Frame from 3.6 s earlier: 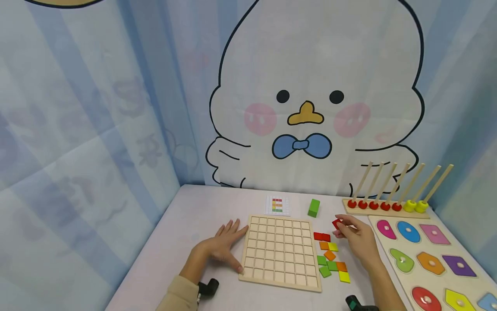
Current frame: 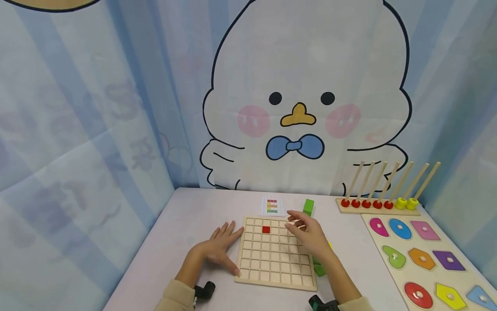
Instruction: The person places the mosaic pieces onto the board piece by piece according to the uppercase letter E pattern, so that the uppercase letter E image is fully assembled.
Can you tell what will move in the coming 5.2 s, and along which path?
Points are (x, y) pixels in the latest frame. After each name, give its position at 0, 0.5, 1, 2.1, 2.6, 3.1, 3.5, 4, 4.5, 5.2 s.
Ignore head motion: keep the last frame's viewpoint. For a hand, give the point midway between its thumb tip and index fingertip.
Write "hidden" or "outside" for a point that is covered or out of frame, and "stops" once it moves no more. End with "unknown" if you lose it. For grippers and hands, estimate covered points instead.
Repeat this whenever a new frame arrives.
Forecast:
red square tile: (313, 236) (313, 236) (313, 236) (313, 234) (312, 229) (309, 220) (299, 221) (279, 221) (276, 227) (275, 230)
right hand: (286, 217) (306, 216) (315, 222) (312, 233) (313, 225) (312, 217) (300, 220) (281, 220) (278, 225) (277, 227)

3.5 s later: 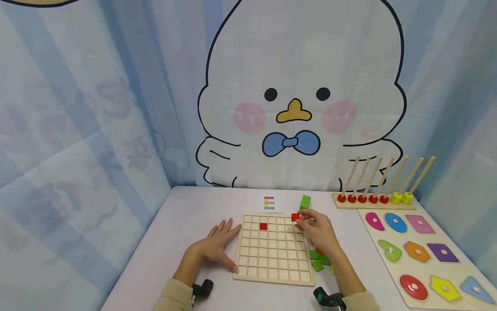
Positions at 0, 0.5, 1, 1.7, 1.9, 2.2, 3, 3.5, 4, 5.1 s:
red square tile: (296, 217) (276, 218) (274, 223) (273, 226) stops
right hand: (297, 216) (278, 216) (275, 222) (275, 224) (274, 224) (275, 224) (300, 212) (317, 213) (318, 227) (315, 230)

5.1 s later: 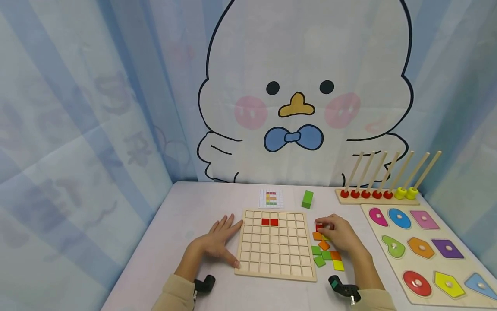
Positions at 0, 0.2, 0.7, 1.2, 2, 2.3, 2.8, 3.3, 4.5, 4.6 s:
red square tile: (319, 227) (319, 227) (321, 224) (315, 214) (298, 211) (290, 215) (285, 221) stops
right hand: (317, 225) (317, 226) (318, 223) (316, 210) (299, 209) (292, 213) (285, 218) (284, 220) (308, 212) (311, 213)

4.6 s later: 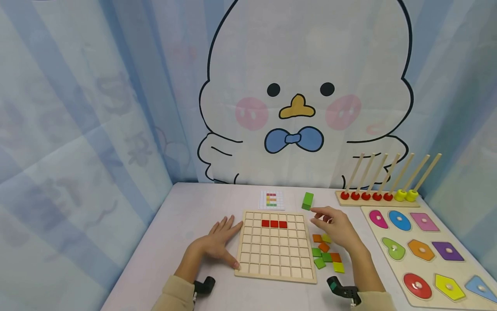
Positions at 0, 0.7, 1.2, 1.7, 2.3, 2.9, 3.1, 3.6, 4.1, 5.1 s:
yellow square tile: (326, 238) (326, 238) (326, 238) (326, 237) (327, 235) (324, 220) (316, 213) (292, 213) (278, 214) (266, 229)
right hand: (311, 214) (323, 223) (324, 234) (324, 235) (325, 235) (324, 215) (317, 210) (294, 212) (280, 214) (267, 228)

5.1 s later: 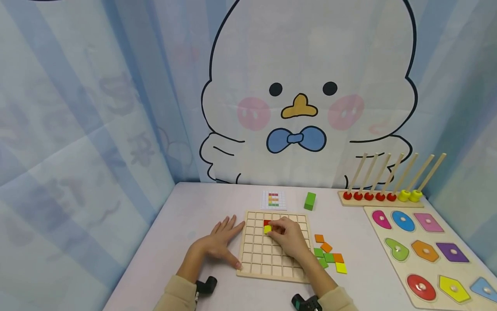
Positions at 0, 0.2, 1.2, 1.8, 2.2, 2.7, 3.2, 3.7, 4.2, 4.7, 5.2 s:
orange square tile: (319, 238) (319, 238) (319, 238) (319, 238) (319, 238) (319, 238) (319, 237) (319, 237) (320, 228) (310, 219) (294, 218)
right hand: (269, 228) (269, 229) (280, 217) (303, 215) (314, 219) (318, 230) (316, 235) (315, 234) (317, 227) (308, 217) (296, 217)

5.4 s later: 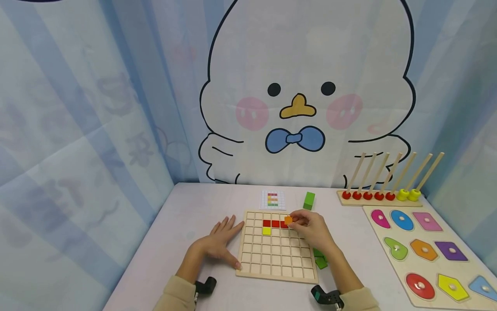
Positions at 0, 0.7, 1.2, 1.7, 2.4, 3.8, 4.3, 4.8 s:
orange square tile: (288, 221) (268, 235) (267, 238) stops
right hand: (290, 220) (269, 235) (268, 238) (269, 238) (304, 221) (324, 245) stops

